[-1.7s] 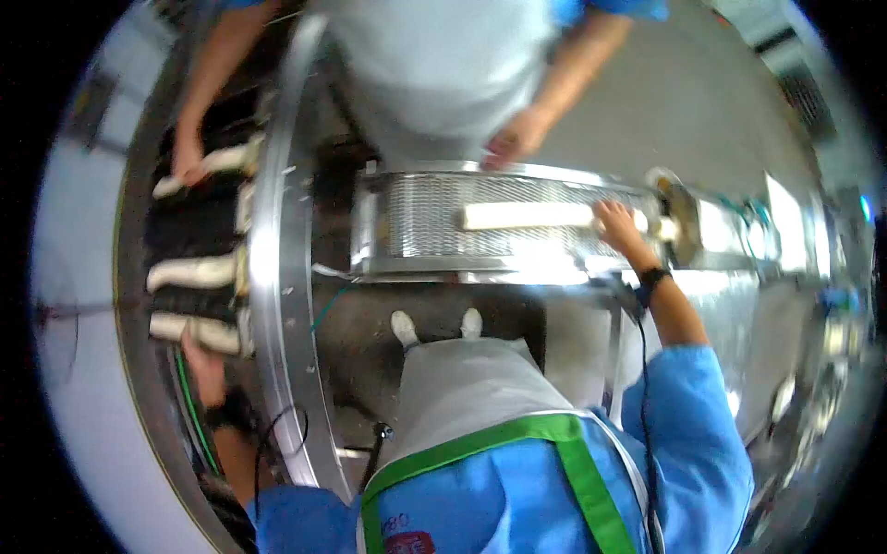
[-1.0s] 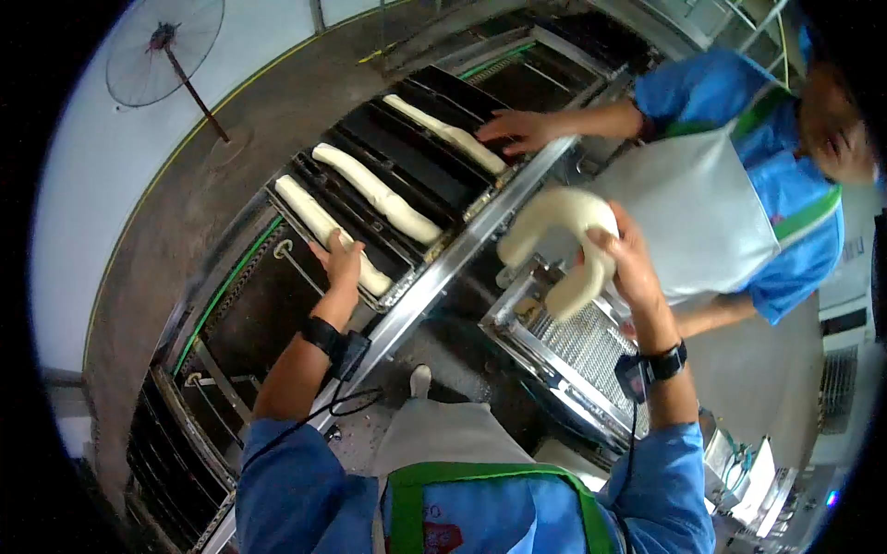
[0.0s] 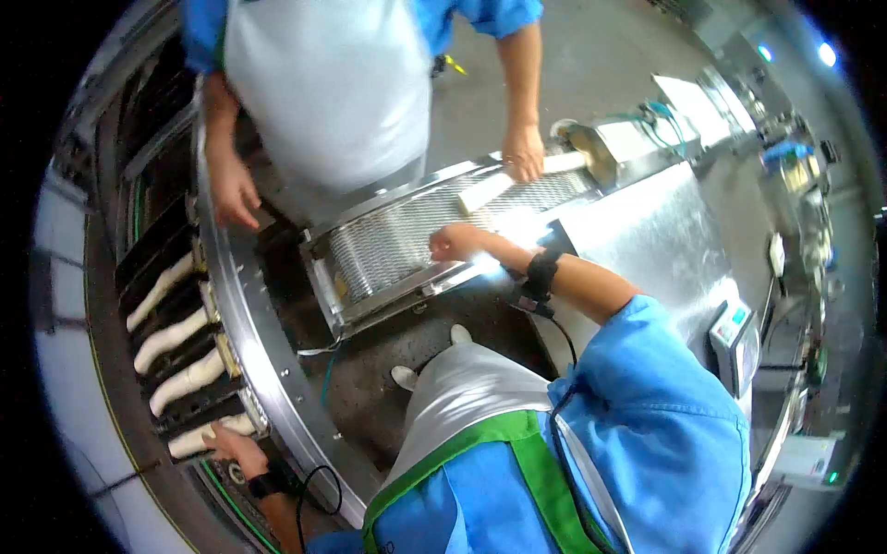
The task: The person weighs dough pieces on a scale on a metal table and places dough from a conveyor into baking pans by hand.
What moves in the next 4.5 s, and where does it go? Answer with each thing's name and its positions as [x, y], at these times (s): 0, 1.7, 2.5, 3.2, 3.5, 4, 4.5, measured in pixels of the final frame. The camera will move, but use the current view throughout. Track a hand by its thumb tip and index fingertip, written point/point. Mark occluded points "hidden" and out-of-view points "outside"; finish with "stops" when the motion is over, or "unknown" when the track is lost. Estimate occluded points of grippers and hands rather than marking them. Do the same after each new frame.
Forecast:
long pale dough log: hidden [574, 183] [488, 125] [443, 98] [424, 106] [358, 60] [329, 32]
left hand: [213, 423]/[205, 435] [211, 427]/[199, 437] [206, 426]/[194, 434] [173, 263]/[161, 257] [204, 167]/[196, 161] [208, 145]/[206, 138] [222, 131]/[222, 126]
right hand: [433, 260]/[435, 253] [580, 193]/[577, 172] [466, 135]/[474, 136] [471, 106]/[466, 87] [446, 108]/[439, 96] [368, 59]/[368, 60] [339, 31]/[343, 36]

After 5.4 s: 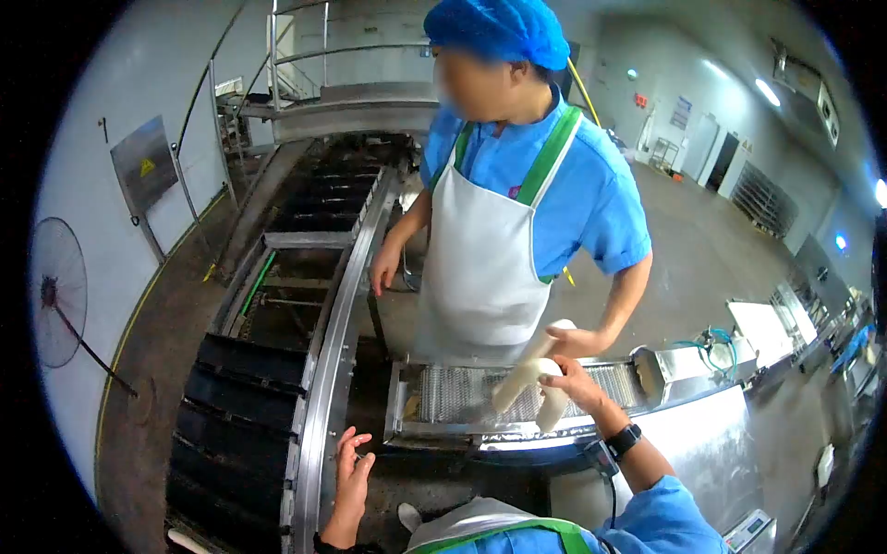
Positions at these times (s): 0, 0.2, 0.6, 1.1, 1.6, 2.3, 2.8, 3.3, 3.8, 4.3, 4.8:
long pale dough log: [538, 371] [553, 373] [552, 370] [526, 376] [435, 352] [261, 323] stops
long pale dough log: hidden hidden hidden hidden hidden hidden hidden [617, 376] [621, 376] [602, 379] [577, 347]
left hand: [373, 460]/[369, 441] [396, 465]/[390, 447] [426, 457]/[415, 436] [370, 390]/[360, 371] [315, 384]/[309, 370] [256, 398]/[247, 387] [265, 376]/[255, 377] [268, 366]/[252, 370] [253, 365]/[234, 364] [258, 374]/[239, 367] [256, 376]/[238, 367]
right hand: [543, 381]/[542, 374] [560, 383]/[555, 373] [561, 377]/[555, 370] [535, 384]/[533, 377] [430, 357]/[430, 348] [275, 293]/[280, 280] [288, 391]/[281, 380] [454, 404]/[447, 385] [621, 401]/[627, 385] [636, 373]/[638, 368] [600, 359]/[599, 347]

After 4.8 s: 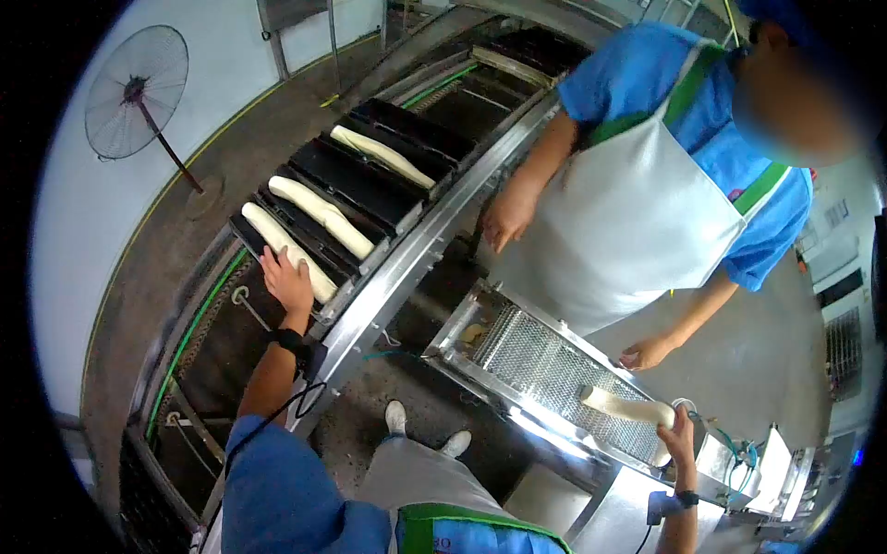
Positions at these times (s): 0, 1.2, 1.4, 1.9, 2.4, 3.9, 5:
long pale dough log: [651, 413] [366, 162] [353, 168] [361, 170] [378, 159] stops
long pale dough log: hidden [667, 400] [667, 400] [667, 400] [653, 407] [420, 109] [420, 109]
left hand: [301, 263]/[283, 247] [318, 251]/[301, 234] [308, 255]/[292, 239] [304, 245]/[289, 234] [393, 240]/[381, 215] [332, 188]/[330, 168] [432, 176]/[432, 180]
right hand: [660, 430]/[667, 415] [391, 188]/[389, 170] [379, 190]/[368, 165] [405, 191]/[404, 178] [653, 407]/[661, 396] [500, 89]/[506, 87] [633, 321]/[633, 321]

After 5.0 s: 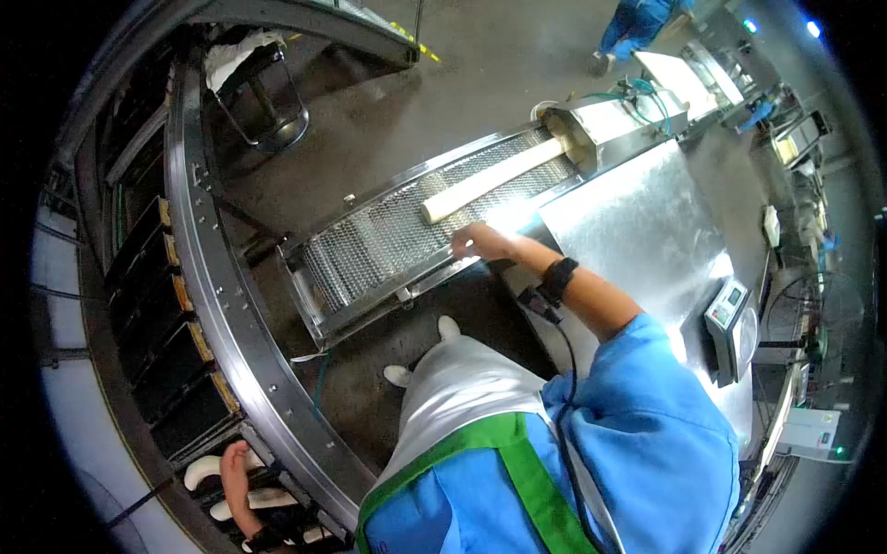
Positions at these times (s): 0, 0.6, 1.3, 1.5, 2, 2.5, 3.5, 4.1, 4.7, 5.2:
long pale dough log: [495, 179] [467, 191] [442, 200] [431, 203] [378, 232] [454, 167] [405, 239] [141, 395] [205, 434] [227, 464]
left hand: [238, 451]/[240, 444] [285, 404]/[285, 397] [332, 290]/[323, 261] [344, 255]/[341, 222] [322, 283]/[312, 265] [417, 195]/[398, 179] [395, 223]/[396, 217] [124, 415]/[122, 398] [195, 427]/[195, 435] [241, 463]/[236, 454]
right hand: [455, 255]/[455, 249] [459, 196]/[446, 181] [482, 190]/[482, 162] [475, 193]/[473, 166] [496, 215]/[492, 192] [462, 213]/[456, 159] [402, 208]/[383, 173] [409, 188]/[398, 175] [356, 232]/[344, 220] [397, 214]/[386, 195]

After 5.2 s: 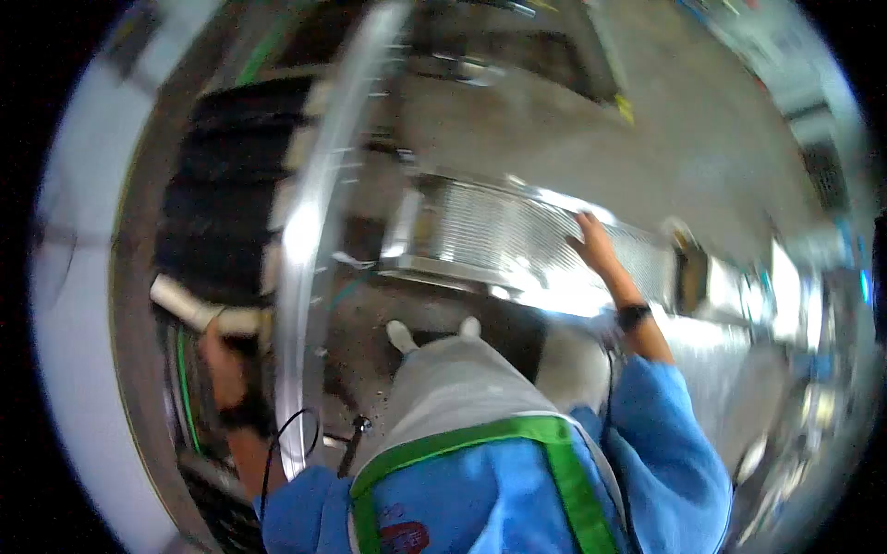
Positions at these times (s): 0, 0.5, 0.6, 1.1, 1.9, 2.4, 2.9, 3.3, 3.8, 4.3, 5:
long pale dough log: [205, 314] [180, 344] stops
long pale dough log: hidden [674, 281] [674, 281] [652, 272] [456, 113] [191, 232] [195, 235] [183, 280] stops
long pale dough log: hidden hidden hidden hidden hidden hidden hidden [665, 296] [670, 281] [678, 295] [160, 234]
left hand: [222, 327]/[223, 313] [209, 267]/[211, 258] [218, 255]/[219, 246] [226, 232]/[218, 231] [237, 263]/[235, 270] [238, 280]/[234, 287] [237, 297]/[232, 298] [226, 323]/[228, 324] [219, 317]/[214, 313] [225, 348]/[223, 348] [222, 350]/[218, 347]
right hand: [571, 238]/[575, 215] [636, 293]/[645, 274] [641, 298]/[649, 286] [651, 263]/[659, 276] [558, 144]/[526, 126] [225, 226]/[217, 210] [242, 240]/[234, 235] [332, 265]/[320, 235] [650, 261]/[651, 273] [705, 287]/[686, 269] [230, 237]/[218, 230]

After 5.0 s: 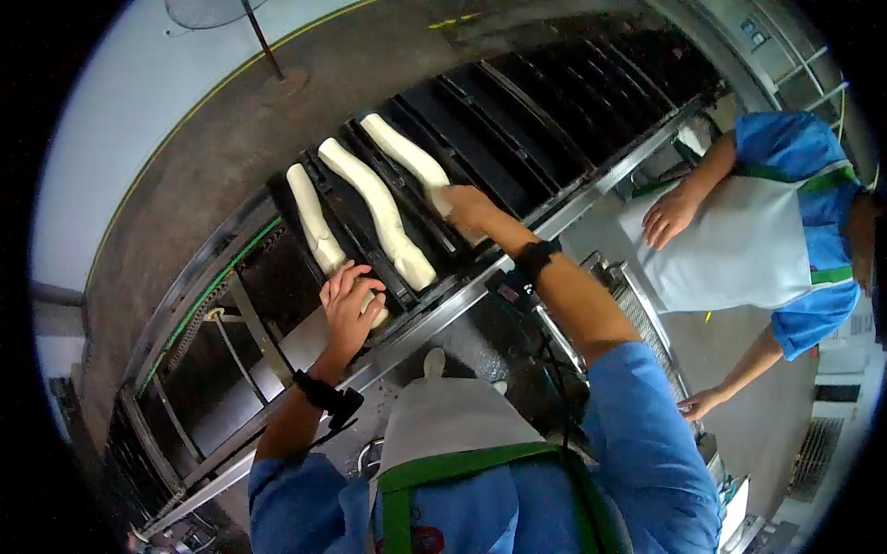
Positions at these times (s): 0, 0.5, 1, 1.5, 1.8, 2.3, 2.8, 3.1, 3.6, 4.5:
long pale dough log: [427, 173] [475, 183] [543, 284] stops
long pale dough log: hidden hidden hidden hidden hidden hidden [679, 459] [679, 459] [681, 440] [627, 190]
left hand: [380, 297]/[379, 291] [382, 287]/[384, 285] [390, 297]/[395, 292] [343, 289]/[337, 264] [399, 364]/[398, 337] [434, 406]/[434, 387] [504, 411]/[504, 396] [523, 429]/[525, 415] [472, 418]/[475, 413] [390, 362]/[401, 359]
right hand: [448, 211]/[439, 192] [478, 241]/[476, 218] [626, 442]/[642, 424] [646, 490]/[653, 485] [657, 487]/[661, 485] [670, 478]/[667, 479] [667, 480]/[664, 481] [669, 467]/[674, 468] [702, 453]/[700, 446] [719, 340]/[690, 289]

